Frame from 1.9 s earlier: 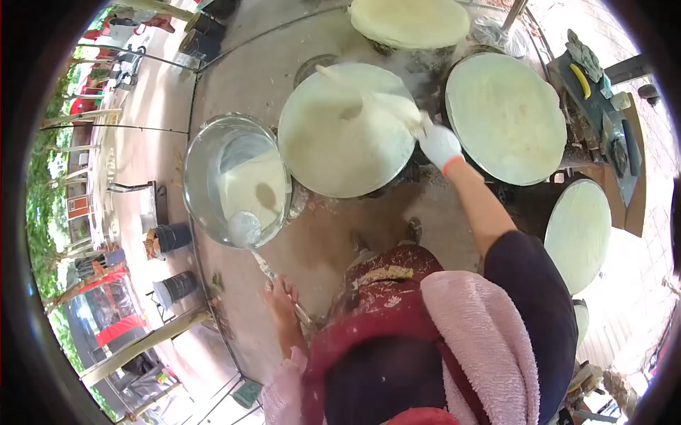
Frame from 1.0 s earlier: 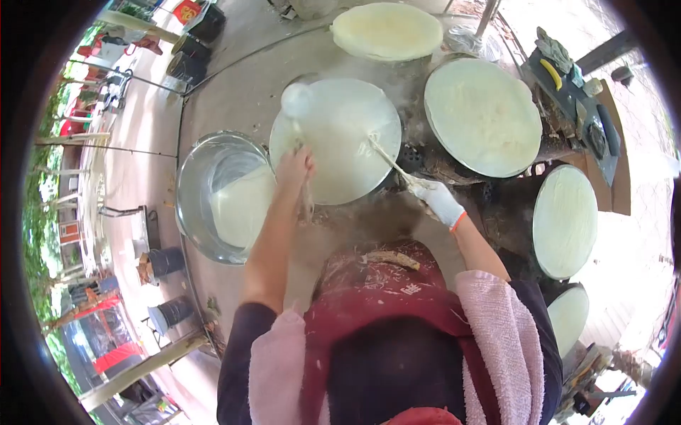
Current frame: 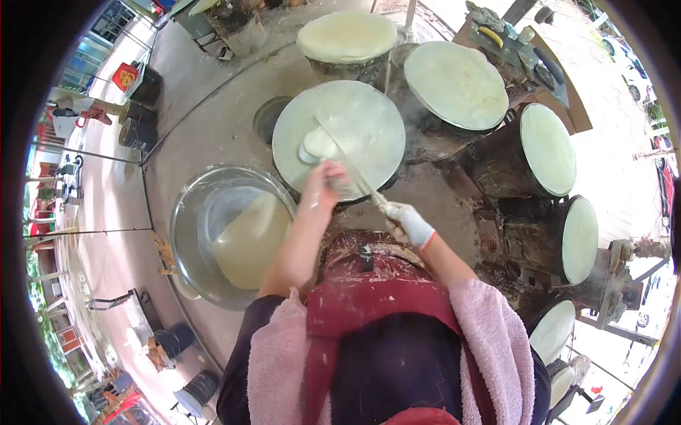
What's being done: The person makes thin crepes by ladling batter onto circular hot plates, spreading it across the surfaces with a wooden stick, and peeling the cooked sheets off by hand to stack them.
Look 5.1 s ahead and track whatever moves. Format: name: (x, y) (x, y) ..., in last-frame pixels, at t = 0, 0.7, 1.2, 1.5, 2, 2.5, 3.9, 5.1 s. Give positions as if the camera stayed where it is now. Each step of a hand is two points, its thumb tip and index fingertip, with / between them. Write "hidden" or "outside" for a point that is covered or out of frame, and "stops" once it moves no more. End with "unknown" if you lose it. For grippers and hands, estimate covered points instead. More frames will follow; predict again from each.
metal batter ladle: (322, 161) (385, 114) (444, 83) (471, 84) (583, 231) (600, 308) (598, 283) (467, 317)
wooden spreading stick: (360, 178) (520, 97) (544, 68) (604, 127) (599, 356) (562, 371) (615, 400) (546, 315)
thin round crepe: (455, 85) (462, 84) (491, 75) (552, 146) (573, 331) (548, 340) (579, 410) (554, 389)
thin round crepe: (553, 331) (553, 331) (553, 331) (553, 331) (553, 331) hidden (575, 409) hidden
left hand: (329, 162)/(329, 165) (373, 130)/(386, 128) (426, 91)/(448, 93) (451, 78)/(464, 90) (577, 218)/(580, 233) (600, 303)/(599, 317) (597, 275)/(596, 284) (449, 329)/(459, 334)
right hand: (384, 208)/(377, 205) (509, 114)/(514, 112) (532, 83)/(537, 79) (584, 161)/(589, 161) (575, 357)/(579, 360) (547, 372)/(545, 375) outside/(596, 423) (520, 343)/(530, 334)

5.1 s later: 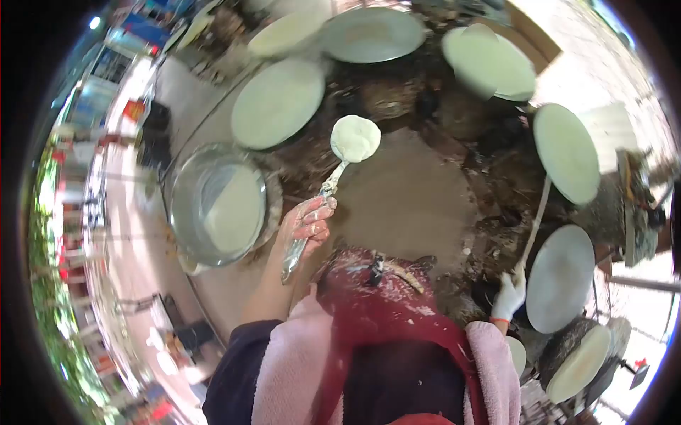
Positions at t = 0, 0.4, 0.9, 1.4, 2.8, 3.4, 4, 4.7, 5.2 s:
metal batter ladle: (332, 181) (219, 211) (240, 203) (237, 246) (328, 48) (359, 9) (301, 25) (300, 40) (306, 47)
wooden spreading stick: (534, 232) (307, 197) (295, 197) (279, 255) (419, 92) (407, 25) (385, 11) (371, 12) (391, 14)
left hand: (314, 197)/(328, 203) (225, 221)/(227, 227) (236, 217)/(235, 222) (236, 250)/(236, 254) (320, 52)/(325, 60) (365, 14)/(361, 18) (308, 32)/(312, 36) (309, 44)/(313, 48) (318, 51)/(323, 55)
right hand: (506, 275)/(519, 264) (328, 242)/(335, 224) (306, 234)/(316, 222) (305, 283)/(311, 276) (426, 130)/(433, 127) (417, 44)/(423, 44) (402, 22)/(406, 23) (398, 20)/(396, 25) (408, 14)/(403, 16)

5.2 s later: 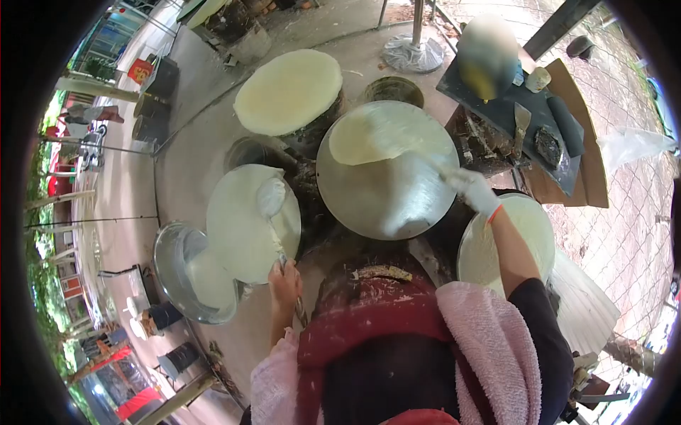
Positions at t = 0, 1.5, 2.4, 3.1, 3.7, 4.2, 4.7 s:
metal batter ladle: (278, 240) (325, 242) (264, 267) (296, 272) (293, 265) (335, 258) (381, 177)
wooden spreading stick: (426, 161) (399, 224) (400, 211) (426, 235) (444, 191) (442, 233) (447, 232)
left hand: (289, 260)/(295, 266) (319, 264)/(315, 266) (272, 286)/(277, 291) (303, 292)/(309, 295) (299, 283)/(305, 294) (342, 276)/(345, 280) (383, 186)/(379, 194)
right hand: (447, 178)/(440, 170) (397, 267)/(396, 265) (405, 257)/(412, 262) (436, 263)/(448, 248) (441, 243)/(449, 228) (449, 266)/(444, 256) (441, 280)/(449, 267)

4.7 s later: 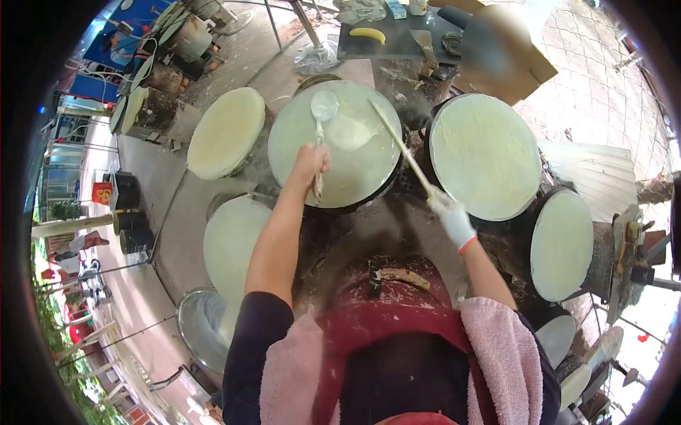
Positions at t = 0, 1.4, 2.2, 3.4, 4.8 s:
metal batter ladle: (319, 140) (550, 392) (592, 352) (569, 346) (555, 339)
wooden spreading stick: (408, 156) (504, 398) (538, 383) (544, 378) (549, 369)
left hand: (326, 147)/(326, 155) (546, 389)/(542, 393) (576, 361)/(576, 356) (557, 357)/(552, 357) (545, 341)/(547, 338)
right hand: (430, 201)/(432, 188) (475, 409)/(477, 406) (522, 388)/(520, 386) (527, 395)/(528, 390) (537, 391)/(538, 383)

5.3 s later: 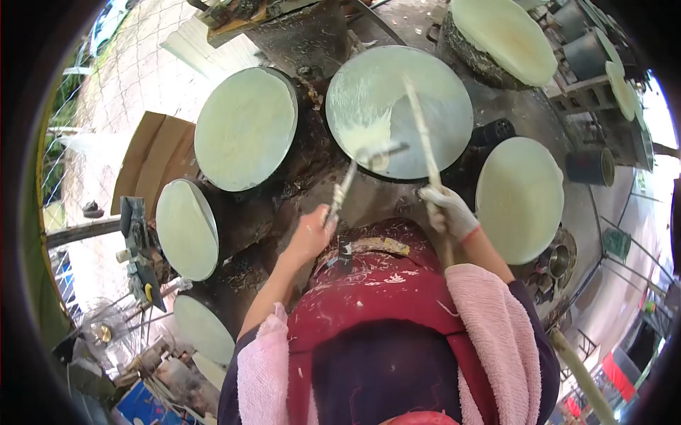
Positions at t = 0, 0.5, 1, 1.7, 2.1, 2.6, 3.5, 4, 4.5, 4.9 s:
metal batter ladle: (345, 186) (242, 218) (266, 237) (300, 247) (294, 263) (297, 217) (367, 134) (367, 161) (332, 156) (401, 214)
wooden spreading stick: (428, 151) (398, 164) (437, 157) (453, 124) (435, 78) (467, 160) (431, 160) (422, 178) (379, 203) (569, 246)
left hand: (336, 218)/(331, 215) (253, 240)/(255, 244) (283, 256)/(284, 259) (318, 266)/(320, 271) (311, 278)/(317, 282) (308, 232)/(314, 238) (371, 141)/(371, 151) (375, 161)/(374, 165) (310, 174)/(322, 183) (383, 242)/(392, 228)
right hand: (427, 195)/(427, 196) (390, 189)/(386, 194) (435, 184)/(433, 197) (464, 173)/(475, 163) (453, 123)/(462, 109) (464, 195)/(464, 185) (459, 207)/(458, 194) (409, 216)/(409, 204) (408, 249)/(412, 232) (545, 263)/(548, 261)

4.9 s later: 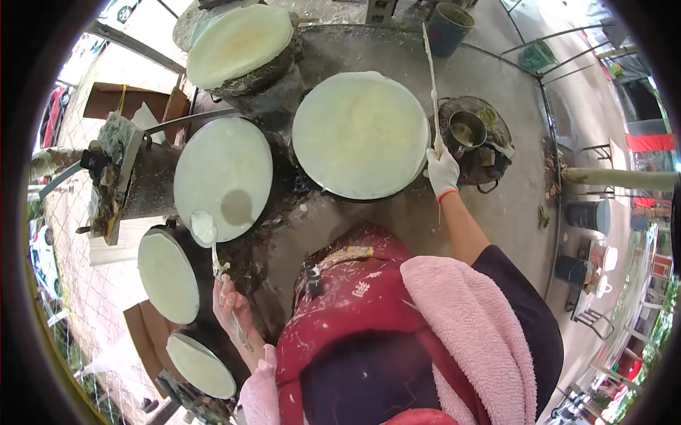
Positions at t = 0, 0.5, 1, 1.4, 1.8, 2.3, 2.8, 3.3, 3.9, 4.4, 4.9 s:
metal batter ladle: (216, 263) (222, 311) (222, 384) (244, 409) (234, 411) (228, 410) outside outside outside outside (231, 414)
wooden spreading stick: (435, 112) (417, 90) (127, 227) (98, 314) (123, 258) (132, 254) (135, 383) (157, 371) (166, 351) (163, 390) (81, 272)
thin round crepe: (361, 135) (358, 135) (217, 201) (147, 290) (177, 270) (183, 267) (154, 348) (198, 374) (202, 364) (191, 383) (158, 267)
thin round crepe: (168, 276) (168, 276) (168, 276) (168, 276) (163, 295) (157, 323) (154, 354) (199, 376) (202, 365) (191, 384) (145, 299)
thin round crepe: (200, 365) (200, 365) (200, 365) (200, 365) (200, 365) (200, 365) (200, 365) (200, 365) (193, 381) (188, 395) (141, 314)
left hand: (219, 289)/(221, 276) (225, 332)/(229, 325) (231, 390)/(232, 388) (250, 411)/(248, 409) (245, 416)/(241, 416) (238, 416)/(233, 414) outside outside outside outside (237, 417)/(235, 415)
right hand: (429, 151)/(434, 145) (407, 128)/(413, 123) (174, 250)/(166, 230) (108, 324)/(103, 315) (142, 256)/(139, 246) (151, 249)/(148, 239) (140, 392)/(139, 388) (164, 378)/(164, 374) (180, 363)/(178, 352) (167, 398)/(163, 392) (108, 287)/(106, 270)

